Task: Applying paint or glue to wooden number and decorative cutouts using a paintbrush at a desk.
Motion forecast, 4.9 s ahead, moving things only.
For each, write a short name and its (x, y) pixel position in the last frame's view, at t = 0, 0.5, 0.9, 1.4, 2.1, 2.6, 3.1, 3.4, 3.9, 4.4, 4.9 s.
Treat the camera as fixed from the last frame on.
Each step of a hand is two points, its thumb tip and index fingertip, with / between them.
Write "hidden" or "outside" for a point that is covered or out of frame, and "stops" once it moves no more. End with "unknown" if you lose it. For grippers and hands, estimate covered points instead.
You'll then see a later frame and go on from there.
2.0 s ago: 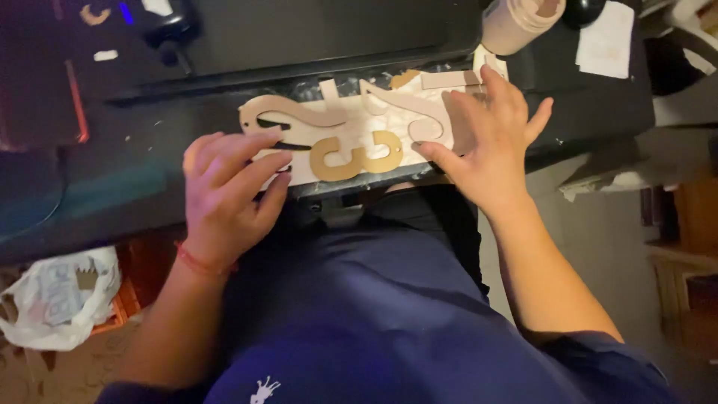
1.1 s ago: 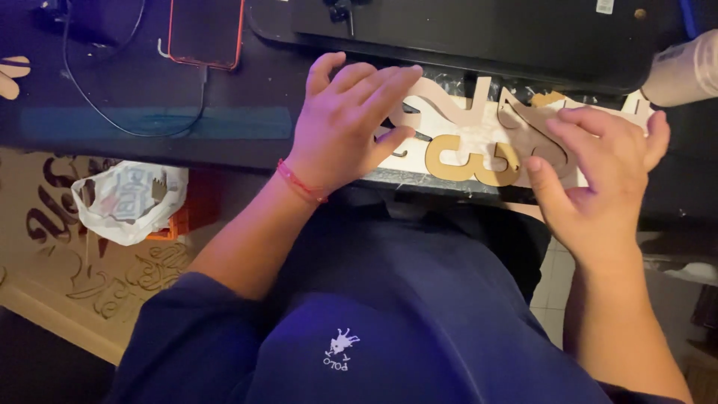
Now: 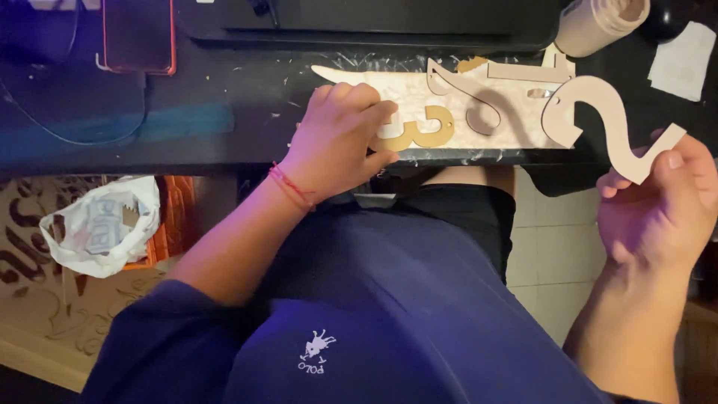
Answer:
pale wooden number 2: (615, 126) (589, 98) (518, 52) (482, 73) (530, 66) (484, 121) (459, 92) outside outside outside outside
brown wooden number 3: (413, 131) (341, 97) (354, 105) (363, 110) (330, 87) (311, 77) stops
black-handled paintbrush: (541, 93) (541, 93) (541, 93) (541, 93) (541, 93) (541, 93) (541, 93) (596, 94) outside outside outside
pale wooden swirl cutout: (467, 92) (467, 92) (467, 92) (432, 71) (458, 70) stops
left hand: (394, 162)/(390, 114) (320, 114)/(332, 74) (336, 122)/(347, 74) (346, 121)/(357, 83) (309, 94)/(317, 51) (421, 140)/(427, 119) (400, 57)/(483, 53) outside outside outside outside
right hand: (663, 156)/(663, 139) (616, 129)/(616, 126) (555, 77)/(550, 72) (525, 85)/(521, 85) (565, 91)/(561, 80) (533, 140)/(526, 135) (472, 145)/(467, 147) (617, 99)/(611, 69) outside outside outside

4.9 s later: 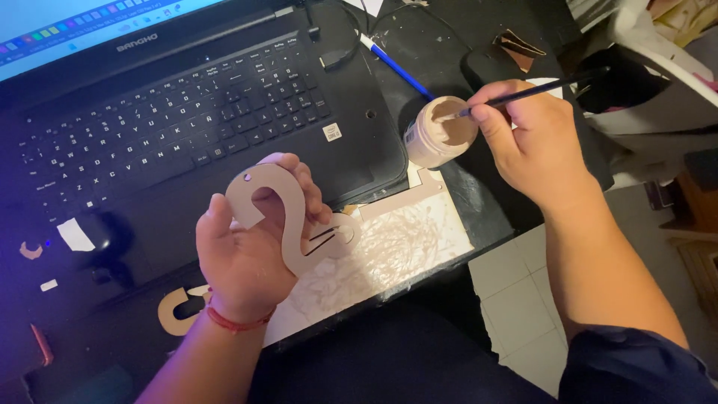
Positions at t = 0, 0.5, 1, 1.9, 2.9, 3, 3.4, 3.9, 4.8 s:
pale wooden number 2: (293, 222) (294, 226) (285, 228) (285, 268) (295, 264) (295, 262) (306, 254) (305, 258) (331, 237)
black-handled paintbrush: (523, 94) (588, 90) (533, 233) (509, 262) (496, 274) (487, 284) (503, 296) (500, 291) (493, 270)
left hand: (218, 196)/(293, 164) (225, 197)/(291, 172) (241, 214)/(287, 161) (196, 237)/(286, 177) (213, 233)/(290, 180) (213, 235)/(294, 176) (239, 211)/(298, 190) (239, 214)/(292, 192) (312, 211)/(301, 189)
right hand: (479, 106)/(476, 115) (592, 82)/(582, 89) (501, 330)/(509, 286) (407, 359)/(427, 322) (386, 346)/(398, 309) (376, 355)/(389, 319) (410, 366)/(418, 337) (427, 360)/(431, 344) (405, 324)/(405, 312)

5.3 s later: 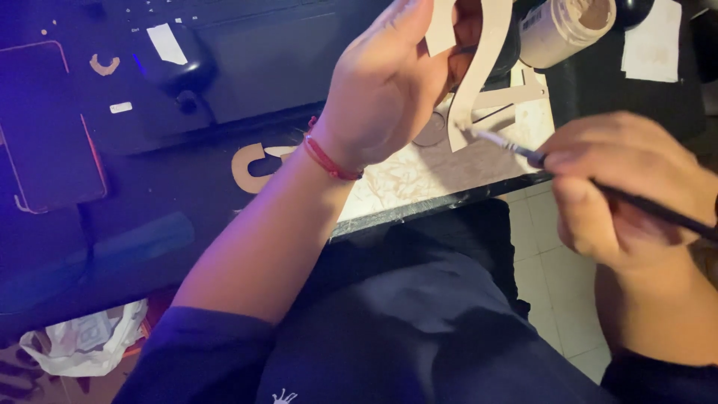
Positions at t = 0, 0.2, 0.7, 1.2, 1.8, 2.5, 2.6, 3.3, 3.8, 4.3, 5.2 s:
pale wooden number 2: (481, 65) (482, 70) (481, 75) (480, 83) (479, 86) (484, 84) (483, 81) (452, 81) stops
black-handled paintbrush: (592, 183) (594, 194) (596, 180) (599, 193) (608, 213) (613, 197) (599, 187) (583, 248) (553, 236) (576, 232) (560, 225)
left hand: (458, 46)/(476, 21) (454, 66)/(469, 37) (458, 69)/(480, 52) (455, 62)/(474, 57) (438, 78)/(473, 61) (452, 75)/(481, 43) (443, 68)/(477, 63) (471, 47)/(456, 30) (444, 38)/(452, 31) (452, 42)/(455, 31) (458, 37)/(464, 34)
right hand: (559, 168)/(551, 161) (581, 195)/(569, 181) (585, 179)/(570, 169) (589, 194)/(574, 182) (604, 216)/(595, 201) (608, 196)/(601, 179) (587, 177)/(586, 171) (551, 227)/(551, 210) (526, 216)/(522, 213) (546, 212)/(544, 200) (529, 199)/(524, 198)

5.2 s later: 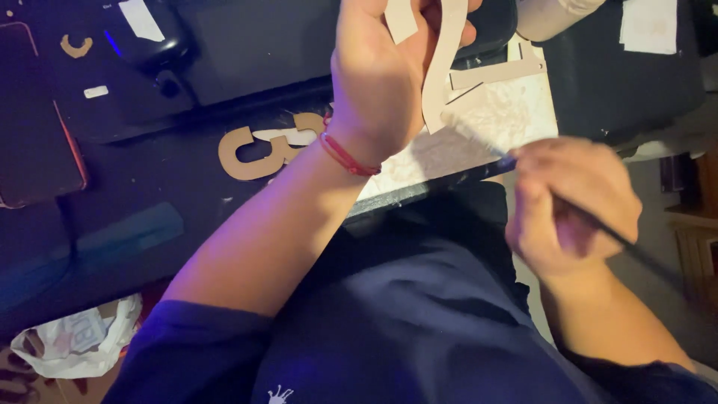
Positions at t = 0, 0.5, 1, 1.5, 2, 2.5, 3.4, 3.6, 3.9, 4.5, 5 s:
black-handled paintbrush: (561, 200) (556, 224) (598, 152) (606, 139) (596, 151) (596, 156) (586, 212) (519, 238) (593, 217) (566, 245) (573, 242)
left hand: outside (434, 0)/outside (443, 5)/outside (437, 10)/outside (447, 12)/outside (456, 11)/outside (426, 5)/outside (426, 2)/outside outside/(465, 1) (438, 4)/outside outside
right hand: (529, 174)/(524, 174) (520, 190)/(520, 178) (580, 141)/(588, 146) (588, 138)/(597, 133) (580, 142)/(589, 152) (553, 139)/(566, 146) (553, 176)/(564, 178) (480, 198)/(496, 205) (562, 179)/(574, 179) (533, 209)/(537, 203) (542, 212)/(554, 214)

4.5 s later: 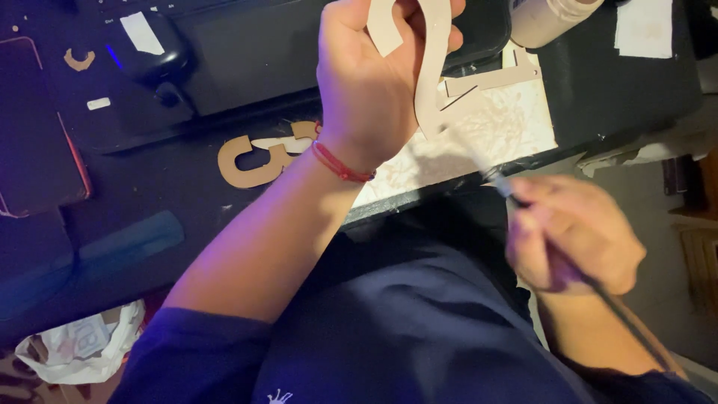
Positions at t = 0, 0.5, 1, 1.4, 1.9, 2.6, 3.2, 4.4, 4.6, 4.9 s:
pale wooden number 2: (433, 59) (434, 61) (438, 61) (439, 62) (437, 57) (435, 58) (438, 60) outside (451, 24) (460, 41)
black-handled paintbrush: (561, 249) (568, 246) (577, 237) (549, 246) (553, 226) (555, 232) (616, 186) outside outside (681, 145)
left hand: (430, 14)/(444, 10) (440, 3)/(449, 8) (433, 5)/(453, 2) (435, 11)/outside (417, 9)/outside (425, 3)/outside (419, 3)/outside outside outside outside
right hand: (527, 213)/(531, 208) (537, 217)/(549, 218) (546, 213)/(550, 208) (508, 211)/(524, 210) (514, 185)/(521, 192) (512, 197)/(529, 203) (583, 137)/(590, 155) outside outside outside

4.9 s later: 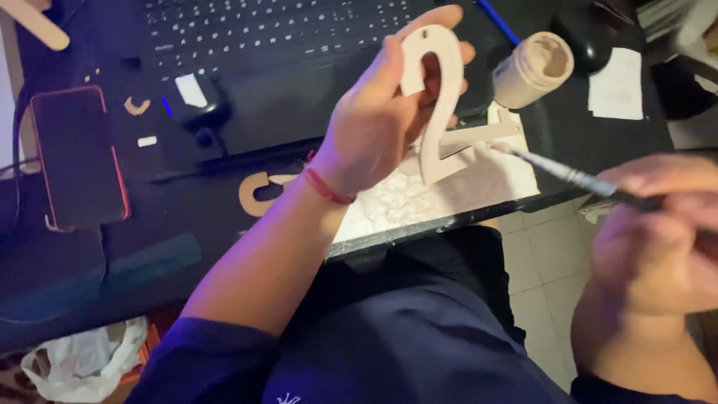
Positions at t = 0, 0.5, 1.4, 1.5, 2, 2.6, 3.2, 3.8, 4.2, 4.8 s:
pale wooden number 2: (445, 107) (453, 112) (450, 117) (452, 117) (448, 119) (458, 122) (458, 120) (457, 118) (455, 122) (458, 129)
black-handled paintbrush: (623, 196) (563, 218) (560, 206) (568, 178) (564, 196) (562, 168) (576, 162) (559, 197) (578, 181) (576, 203)
left hand: (394, 36)/(453, 19) (402, 44)/(464, 27) (406, 48)/(463, 42) (410, 51)/(465, 41) (404, 50)/(463, 49) (412, 49)/(470, 44) (409, 48)/(475, 40) (408, 50)/(474, 40) (408, 53)/(473, 36) (414, 58)/(481, 44)
right hand: (661, 224)/(678, 209) (549, 218)/(584, 216) (557, 214)/(592, 204) (559, 182)/(593, 186) (558, 206)/(596, 203) (567, 177)/(610, 175) (605, 168)/(644, 176) (571, 207)/(607, 199) (596, 184)/(629, 187) (555, 205)/(600, 215)

